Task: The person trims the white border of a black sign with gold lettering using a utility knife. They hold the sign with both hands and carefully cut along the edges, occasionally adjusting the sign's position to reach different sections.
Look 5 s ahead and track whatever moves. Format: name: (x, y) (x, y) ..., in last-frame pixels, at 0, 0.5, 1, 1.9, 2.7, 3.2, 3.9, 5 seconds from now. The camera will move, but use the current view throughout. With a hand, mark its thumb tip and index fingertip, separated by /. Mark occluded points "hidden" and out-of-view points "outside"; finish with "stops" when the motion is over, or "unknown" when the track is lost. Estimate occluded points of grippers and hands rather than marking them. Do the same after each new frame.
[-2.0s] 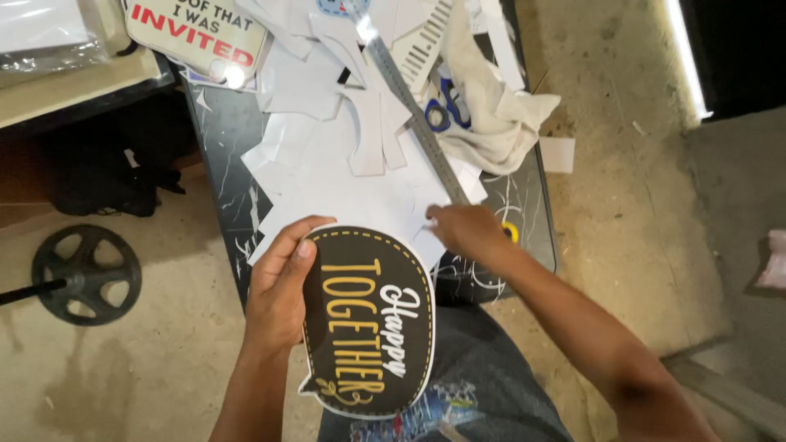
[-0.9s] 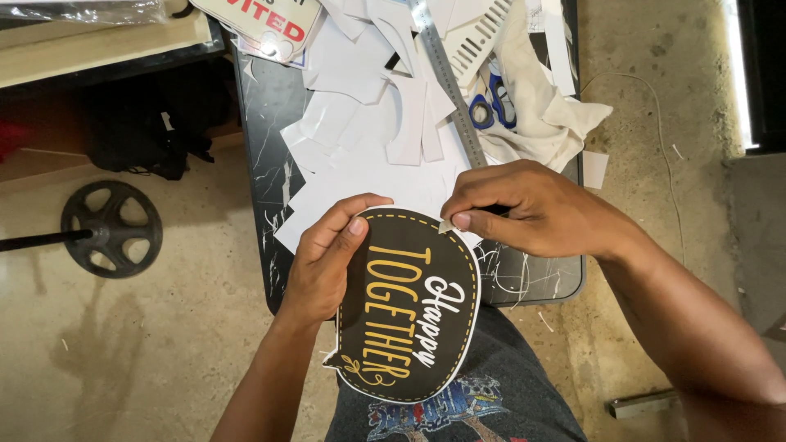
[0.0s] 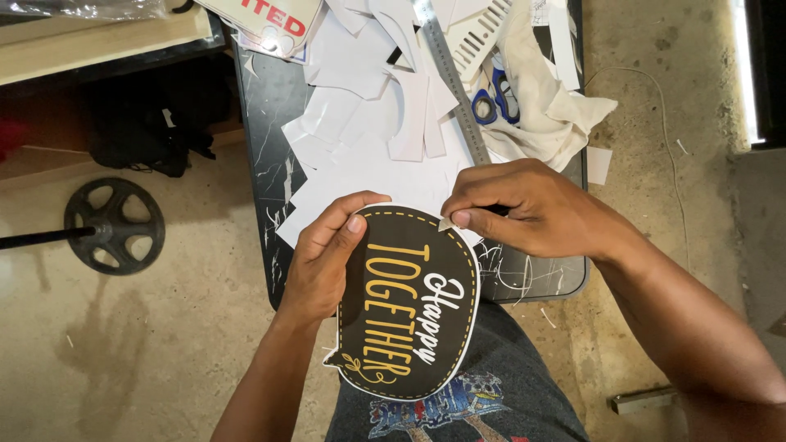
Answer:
black "Happy Together" speech-bubble sign: (407, 301) (406, 300) (408, 300) (403, 300) (402, 297) (398, 297) (393, 299) (388, 298)
yellow and black utility knife: (476, 214) (476, 215) (479, 216) (481, 221) (480, 225) (477, 228) (473, 234) (470, 229)
left hand: (359, 218)/(384, 203) (360, 217)/(384, 203) (359, 215)/(383, 201) (355, 216)/(377, 200) (350, 213)/(371, 198) (344, 216)/(365, 198) (336, 217)/(356, 199) (326, 218)/(344, 198)
right hand: (456, 222)/(447, 222) (459, 223)/(446, 221) (459, 225)/(448, 225) (458, 228)/(449, 228) (459, 230)/(447, 229) (454, 233)/(443, 232) (451, 237)/(438, 236) (447, 226)/(436, 229)

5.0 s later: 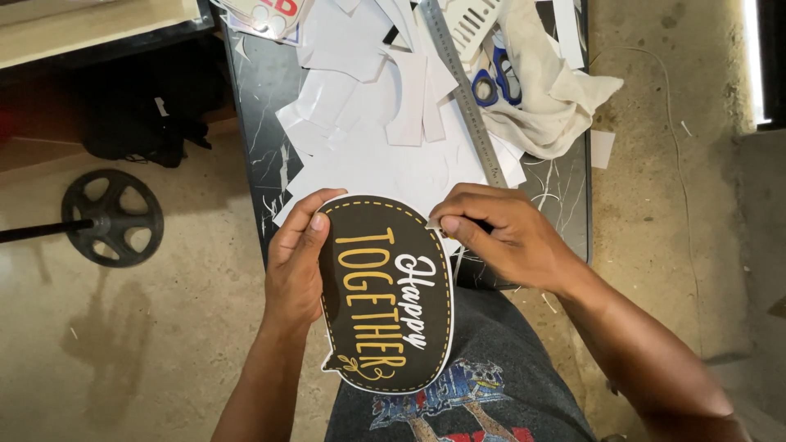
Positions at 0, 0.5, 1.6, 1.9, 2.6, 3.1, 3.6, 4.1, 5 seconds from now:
yellow and black utility knife: (468, 223) (465, 224) (465, 223) (465, 228) (466, 237) (466, 245) (465, 254) (461, 253) (457, 246)
left hand: (320, 215)/(339, 193) (321, 215)/(341, 193) (321, 216)/(339, 195) (321, 217)/(340, 196) (321, 217)/(340, 196) (316, 217)/(334, 196) (314, 217)/(332, 196) (299, 219)/(314, 198) (305, 218)/(321, 195)
right hand: (445, 221)/(433, 224) (439, 226)/(429, 225) (440, 224)/(431, 223) (439, 229)/(431, 228) (442, 236)/(431, 234) (442, 242)/(432, 240) (443, 250)/(433, 246) (452, 242)/(440, 243) (435, 243)/(426, 240)

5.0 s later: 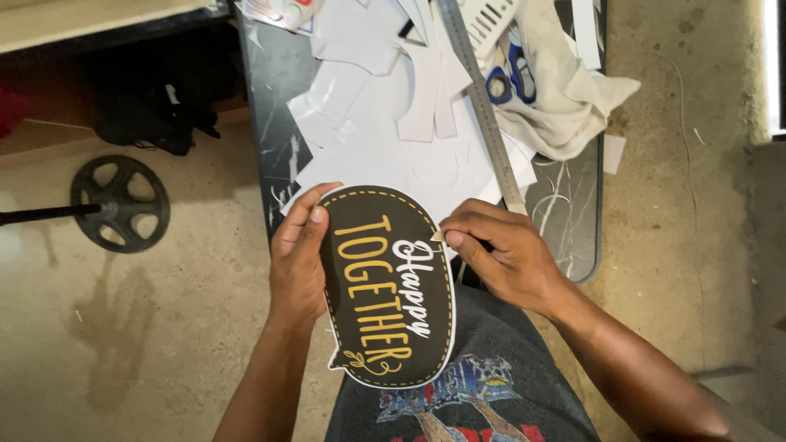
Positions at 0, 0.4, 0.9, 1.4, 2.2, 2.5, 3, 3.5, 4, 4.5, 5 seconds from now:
black "Happy Together" speech-bubble sign: (387, 286) (390, 287) (389, 287) (387, 287) (381, 287) (378, 286) (366, 285) (399, 205) (442, 200) (478, 211) (484, 224)
yellow and black utility knife: (470, 242) (473, 241) (473, 245) (471, 254) (467, 276) (464, 285) (464, 312) (459, 194) (490, 185) (525, 202) (532, 214)
left hand: (319, 209)/(334, 187) (324, 208)/(343, 188) (324, 208)/(342, 189) (323, 208)/(339, 191) (314, 211)/(331, 192) (311, 211)/(328, 192) (297, 216)/(309, 196) (333, 171)/(335, 155) (167, 102)/(168, 96) outside outside/(83, 6)
right hand: (449, 239)/(439, 235) (451, 237)/(443, 232) (450, 242)/(440, 237) (448, 250)/(435, 245) (446, 270)/(436, 268) (445, 281)/(434, 281) (444, 309)/(437, 311) (434, 204)/(438, 182) (471, 188)/(480, 182) (508, 204)/(514, 194) (515, 216)/(524, 205)

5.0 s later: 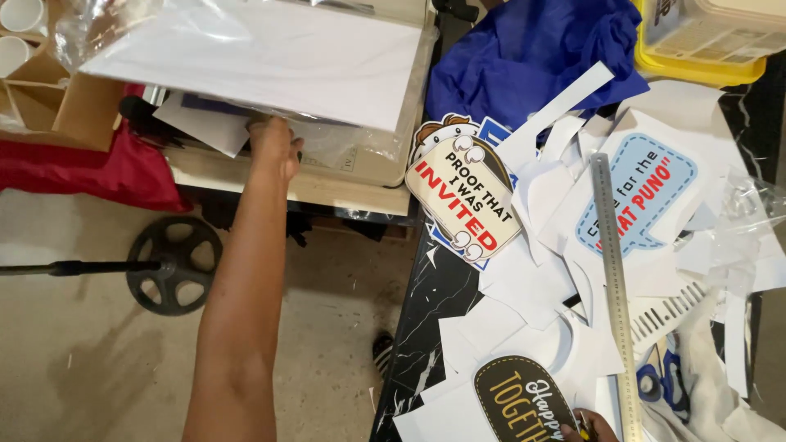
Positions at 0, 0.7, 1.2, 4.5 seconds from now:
black "Happy Together" speech-bubble sign: (526, 413) (527, 418) (526, 424) (513, 432)
yellow and black utility knife: (582, 430) (584, 433) (586, 433) outside
plastic-wrapped pack of white sheets: (264, 61) (267, 60) (265, 59) (329, 178)
left hand: (284, 112)/(280, 111) (274, 32)/(267, 16) (242, 60)/(243, 45) unknown
right hand: (564, 424)/(575, 413) (563, 426)/(576, 415) (567, 433)/(576, 416) outside/(564, 432)

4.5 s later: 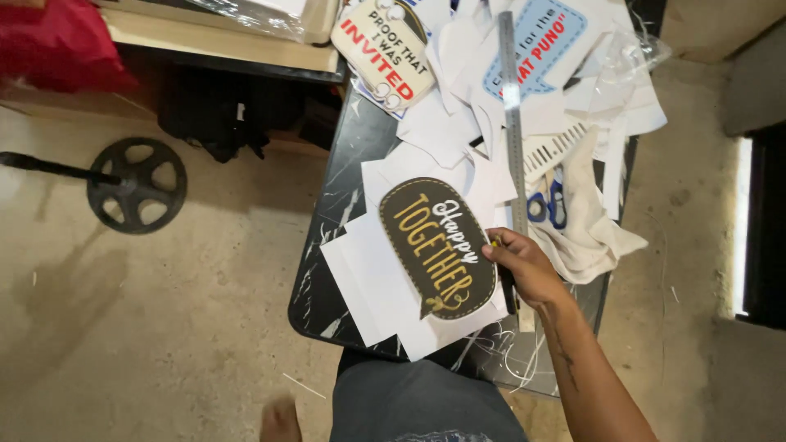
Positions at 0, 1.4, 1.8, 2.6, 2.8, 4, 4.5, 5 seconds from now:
black "Happy Together" speech-bubble sign: (437, 248) (404, 353) (407, 348) (408, 351) (408, 351) (406, 350) (404, 347) (399, 347)
yellow and black utility knife: (505, 273) (483, 297) (484, 297) (481, 301) (482, 302) (485, 307) stops
right hand: (486, 252)/(478, 242) (461, 303)/(454, 303) (464, 301)/(455, 298) (462, 306)/(459, 305) (462, 307)/(459, 306) (464, 313)/(455, 312) (463, 313)/(453, 313) (462, 314)/(449, 316)

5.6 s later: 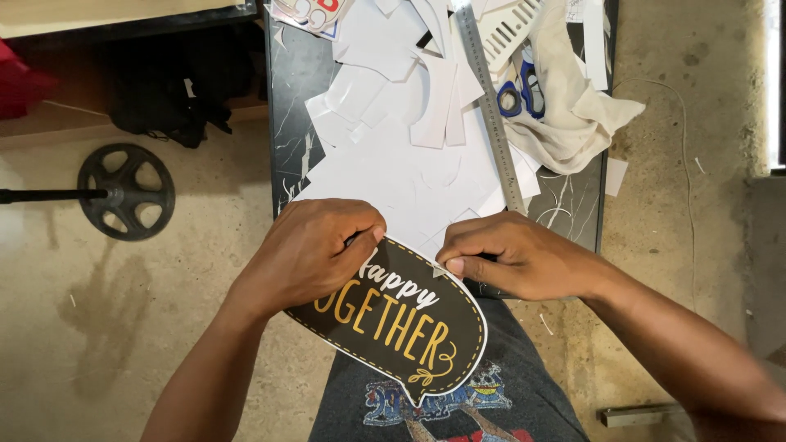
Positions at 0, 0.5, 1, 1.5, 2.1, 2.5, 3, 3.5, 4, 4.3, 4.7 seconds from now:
black "Happy Together" speech-bubble sign: (383, 313) (381, 317) (375, 319) (373, 321) (374, 320) (373, 320) (373, 322) (372, 322) stops
yellow and black utility knife: (474, 259) (475, 264) (475, 271) (474, 276) (467, 266) (467, 270) (471, 276) (473, 280) (476, 286) (478, 290) (481, 295)
left hand: (378, 232)/(374, 236) (373, 236)/(370, 242) (363, 235)/(361, 252) (358, 236)/(356, 253) (360, 238)/(357, 254) (360, 239)/(357, 255) (359, 240)/(357, 258) (356, 241)/(353, 261) (355, 243)/(350, 262) (352, 244)/(346, 266) (349, 246)/(342, 266)
right hand: (451, 268)/(443, 272) (452, 274)/(445, 279) (451, 279)/(442, 284) (452, 283)/(443, 286) (444, 276)/(438, 278) (446, 278)/(437, 279) (448, 285)/(441, 288) (452, 289)/(445, 292) (455, 291)/(443, 295) (457, 295)/(445, 302) (460, 299)/(445, 303)

